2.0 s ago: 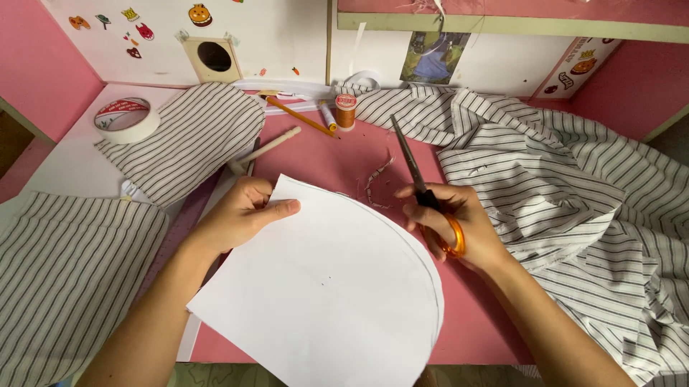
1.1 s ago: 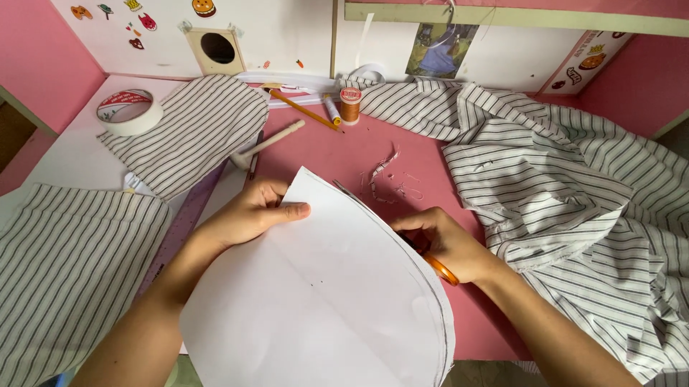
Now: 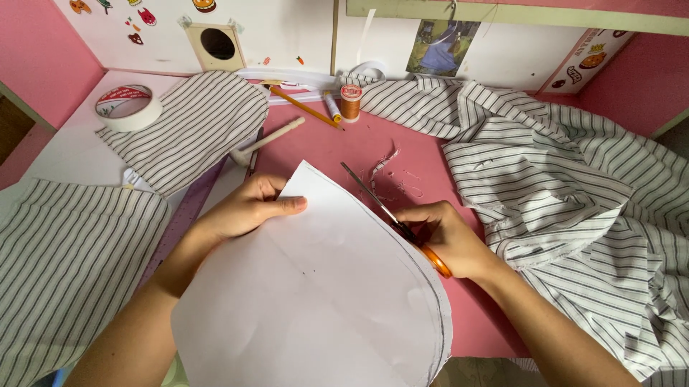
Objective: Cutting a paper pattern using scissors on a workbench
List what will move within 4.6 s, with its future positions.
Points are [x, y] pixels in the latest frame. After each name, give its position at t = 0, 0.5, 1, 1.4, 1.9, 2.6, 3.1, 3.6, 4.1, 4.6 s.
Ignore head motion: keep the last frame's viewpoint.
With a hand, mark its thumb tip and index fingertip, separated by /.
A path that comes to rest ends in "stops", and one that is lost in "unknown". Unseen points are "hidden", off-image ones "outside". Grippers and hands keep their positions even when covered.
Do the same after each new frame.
white rounded paper pattern: [314, 285] [316, 290] [314, 296] [319, 300] [317, 297] [332, 255] [311, 228] [303, 235] [300, 232] [297, 233]
orange-handled scissors: [397, 224] [397, 238] [394, 237] [391, 236] [388, 223] [447, 169] [435, 193] [429, 209] [426, 210] [424, 212]
left hand: [306, 209]/[294, 216] [315, 213]/[304, 222] [325, 221]/[315, 227] [334, 224]/[322, 230] [325, 222]/[315, 229] [293, 177]/[275, 197] [267, 152]/[258, 172] [263, 146]/[254, 164] [256, 146]/[248, 164] [256, 145]/[245, 165]
right hand: [390, 251]/[373, 235] [380, 261]/[367, 241] [373, 258]/[363, 243] [372, 261]/[363, 245] [382, 239]/[377, 232] [431, 180]/[424, 183] [429, 214]/[420, 206] [422, 234]/[419, 231] [421, 235]/[414, 230] [426, 237]/[418, 231]

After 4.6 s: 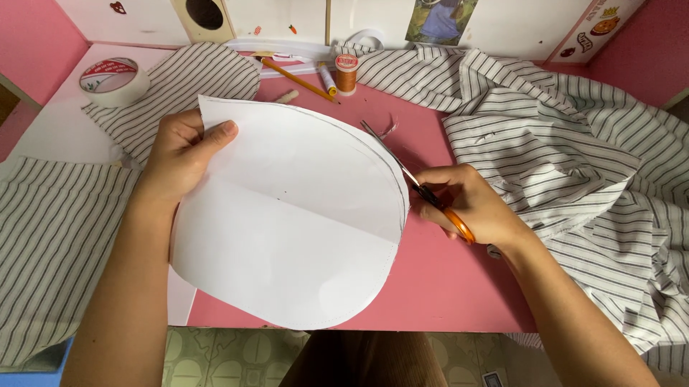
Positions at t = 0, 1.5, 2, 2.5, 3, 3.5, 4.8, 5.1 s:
white rounded paper pattern: [289, 210] [284, 221] [283, 226] [284, 226] [281, 227] [284, 211] [296, 194] [291, 193]
orange-handled scissors: [420, 187] [415, 194] [414, 198] [411, 198] [416, 191] [424, 177] stops
left hand: [242, 117]/[232, 138] [245, 126]/[231, 147] [247, 130]/[234, 148] [250, 132]/[240, 149] [248, 132]/[234, 150] [232, 119]/[222, 140] [228, 119]/[223, 141] [216, 120]/[211, 140]
right hand: [423, 213]/[414, 207] [416, 217]/[408, 207] [412, 222]/[404, 217] [410, 221]/[403, 215] [417, 215]/[412, 209] [418, 204]/[411, 199] [413, 205]/[408, 199] [414, 196]/[411, 192]

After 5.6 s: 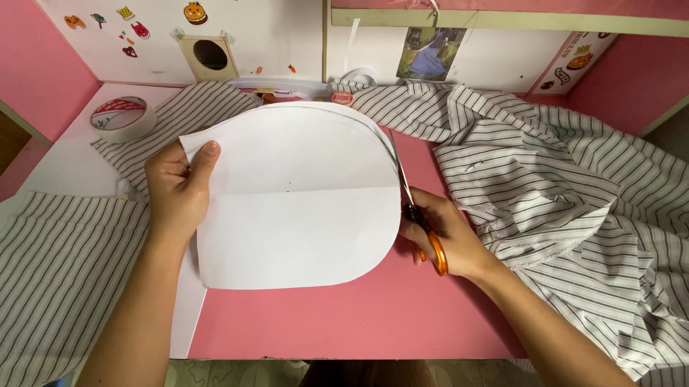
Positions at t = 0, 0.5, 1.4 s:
left hand: [211, 144]/[216, 155] [254, 164]/[239, 148] [262, 169]/[245, 144]
right hand: [395, 225]/[387, 220] [396, 218]/[392, 213] [407, 218]/[406, 216]

